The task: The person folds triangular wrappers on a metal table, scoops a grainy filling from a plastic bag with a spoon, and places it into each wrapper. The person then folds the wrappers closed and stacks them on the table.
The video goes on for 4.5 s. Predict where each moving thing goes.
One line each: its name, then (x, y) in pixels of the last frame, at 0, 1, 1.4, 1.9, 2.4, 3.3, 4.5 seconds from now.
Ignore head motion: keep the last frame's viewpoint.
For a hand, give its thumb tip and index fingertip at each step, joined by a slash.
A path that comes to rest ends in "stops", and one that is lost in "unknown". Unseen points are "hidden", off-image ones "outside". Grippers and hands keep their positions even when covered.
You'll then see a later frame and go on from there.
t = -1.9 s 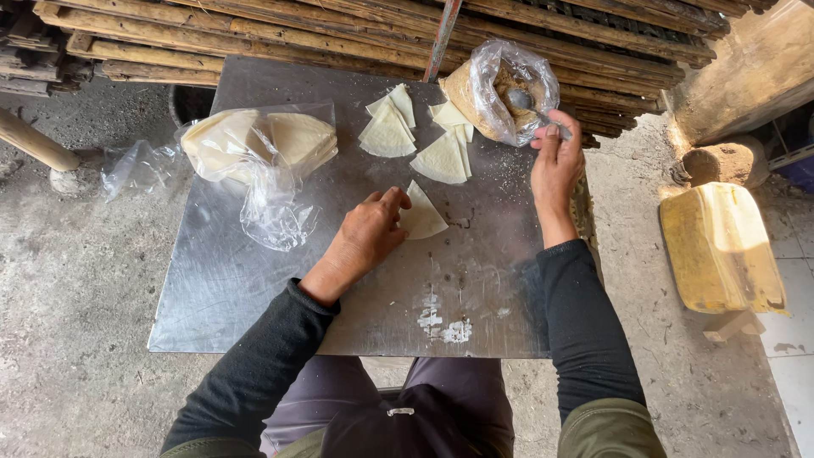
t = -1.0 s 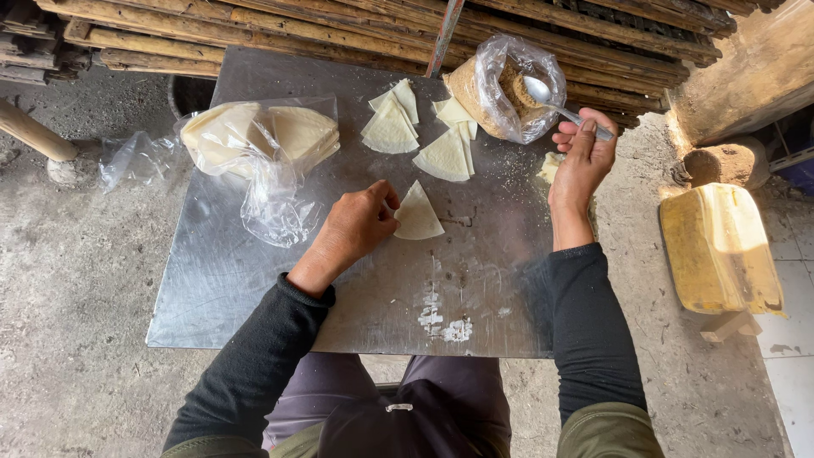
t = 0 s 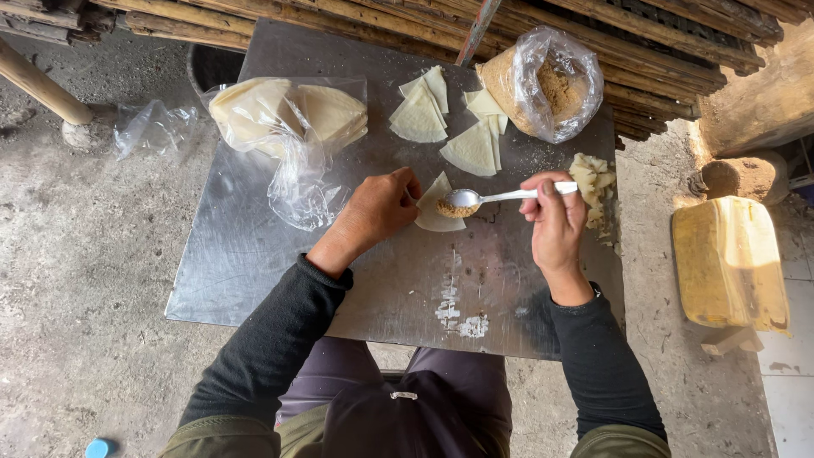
metal spoon: (506, 196) (483, 205) (514, 184) (585, 111) (552, 121) stops
left hand: (411, 209)/(412, 195) (411, 207)/(414, 195) (416, 205)/(418, 194) (416, 201)/(420, 190) (421, 207)/(421, 194) (425, 206)/(424, 195) (432, 215)/(435, 209)
right hand: (549, 182)/(530, 186) (516, 215)/(501, 212) (561, 176)/(546, 179) (595, 117)/(600, 103) (468, 232)/(465, 220) (464, 227)/(462, 220) (447, 232)/(446, 219)

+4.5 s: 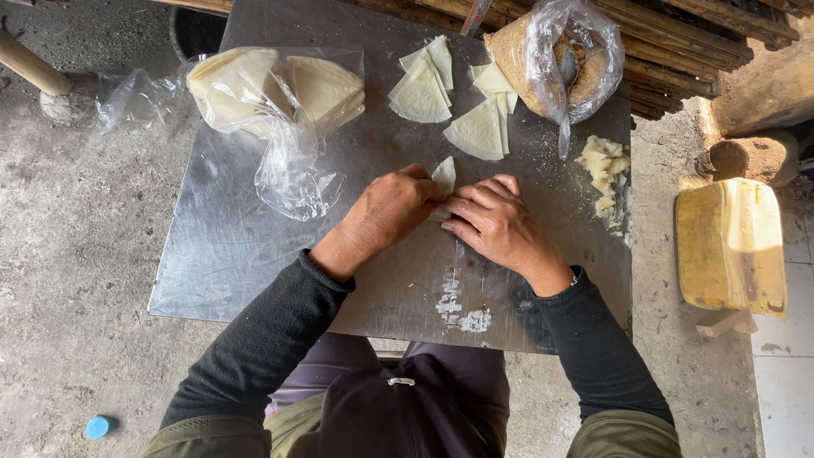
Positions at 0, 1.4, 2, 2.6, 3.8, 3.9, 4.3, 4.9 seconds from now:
triangular pastry wrapper: (443, 190) (446, 190) (446, 187) (447, 183) (445, 187) (442, 185) (446, 175) (492, 235)
left hand: (433, 203)/(436, 196) (440, 191)/(436, 186) (434, 195)/(430, 180) (442, 184)/(434, 176) (436, 193)/(429, 184) (432, 188)/(428, 181) (428, 178)/(434, 163) (433, 161)/(428, 150)
right hand: (448, 222)/(448, 208) (445, 213)/(451, 205) (449, 202)/(454, 198) (450, 195)/(452, 189) (455, 200)/(454, 188) (459, 206)/(451, 186) (477, 181)/(454, 149) (517, 244)/(504, 242)

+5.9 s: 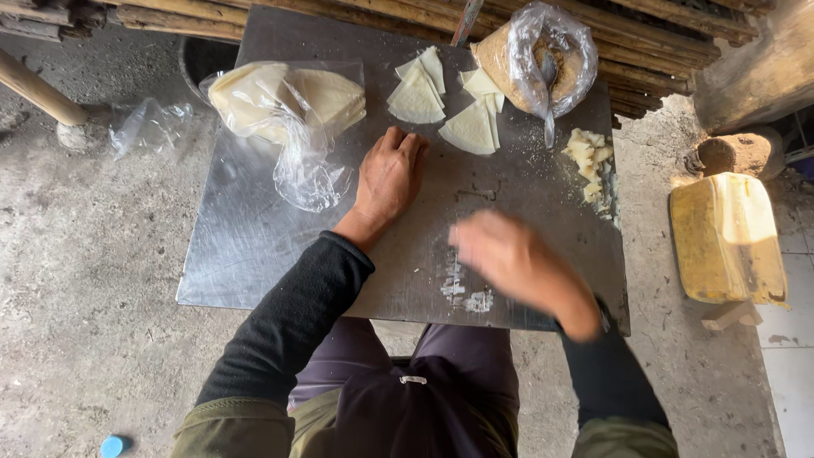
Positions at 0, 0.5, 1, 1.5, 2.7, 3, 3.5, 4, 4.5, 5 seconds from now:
metal spoon: (548, 98) (548, 98) (548, 98) (548, 98) (548, 98) (548, 98) (566, 82) (577, 83) (605, 87) (539, 139)
triangular pastry wrapper: (469, 129) (463, 127) (474, 118) (514, 112) (443, 176) stops
left hand: (424, 150)/(421, 144) (426, 157)/(420, 150) (430, 160)/(425, 155) (430, 160)/(428, 154) (419, 181)/(415, 171) stops
right hand: (461, 253)/(457, 239) (475, 150)/(468, 139) (488, 128)/(488, 127) (530, 108)/(531, 110) (542, 126)/(564, 98) (525, 119)/(559, 89) (563, 91)/(568, 78) (580, 87)/(576, 81) (634, 91)/(620, 86) (581, 143)/(572, 139)

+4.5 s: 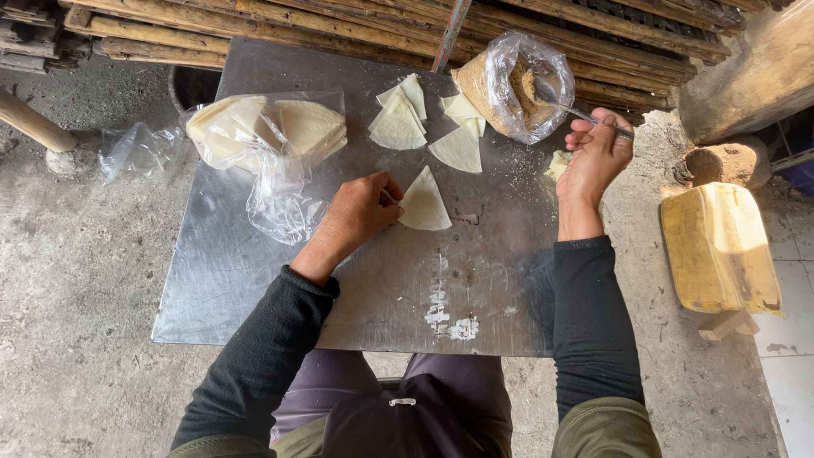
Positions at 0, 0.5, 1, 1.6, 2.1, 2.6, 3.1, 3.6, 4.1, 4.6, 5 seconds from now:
metal spoon: (581, 114) (516, 169) (469, 207) (465, 212) (548, 111) (519, 126) stops
left hand: (397, 209)/(395, 197) (397, 208)/(392, 198) (396, 208)/(392, 198) (395, 208)/(394, 196) (397, 198)/(395, 192) (399, 205)/(402, 191) (409, 209)/(408, 195) (408, 211)/(411, 202) (412, 218)/(414, 209) (418, 216)/(418, 205) (415, 212)/(422, 200)
right hand: (611, 117)/(597, 112) (559, 170)/(550, 166) (501, 217)/(489, 210) (493, 227)/(484, 221) (555, 129)/(556, 112) (470, 225)/(461, 204) (444, 219)/(439, 213) (431, 219)/(428, 209) (429, 233)/(426, 219) (428, 221)/(428, 211) (437, 214)/(435, 210)

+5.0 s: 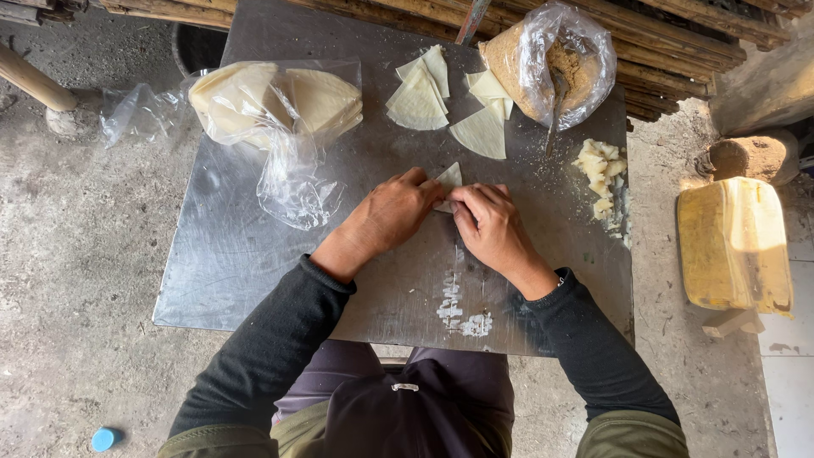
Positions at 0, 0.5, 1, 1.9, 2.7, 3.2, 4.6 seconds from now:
left hand: (433, 201)/(441, 187) (436, 187)/(434, 177) (429, 196)/(428, 189) (435, 180)/(428, 176) (433, 196)/(436, 188) (426, 184)/(435, 167) (415, 152)/(413, 148)
right hand: (457, 204)/(455, 199) (444, 214)/(446, 203) (439, 208)/(448, 201) (449, 192)/(455, 181) (452, 210)/(453, 199) (445, 200)/(450, 150) (418, 420)/(406, 402)

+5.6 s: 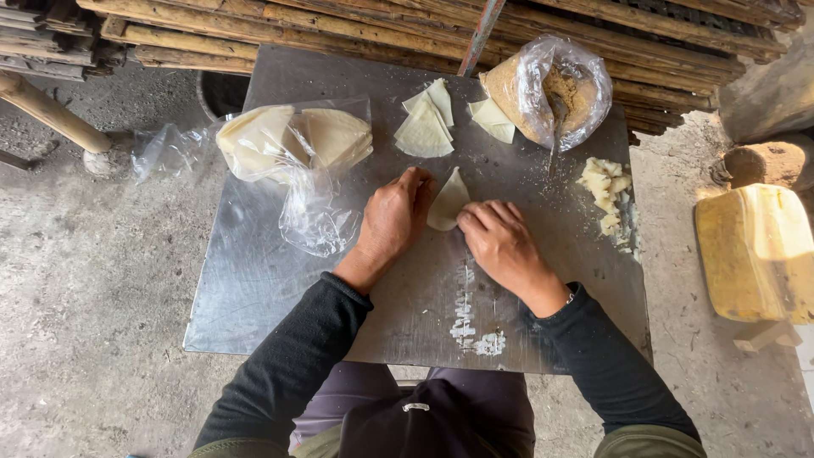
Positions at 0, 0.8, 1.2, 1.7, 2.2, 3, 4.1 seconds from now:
metal spoon: (556, 134) (556, 134) (604, 114) (617, 116) (616, 142) (506, 216) (554, 140)
left hand: (430, 185)/(426, 179) (439, 219)/(424, 208) (442, 220)/(427, 199) (429, 218)/(420, 200) (427, 216)/(417, 200) (420, 216)/(417, 201) (428, 213)/(426, 203)
right hand: (469, 229)/(467, 221) (551, 146)/(554, 123) (619, 119)/(616, 112) (645, 119)/(637, 115) (661, 152)/(655, 150) (542, 227)/(534, 220) (554, 183)/(564, 137)

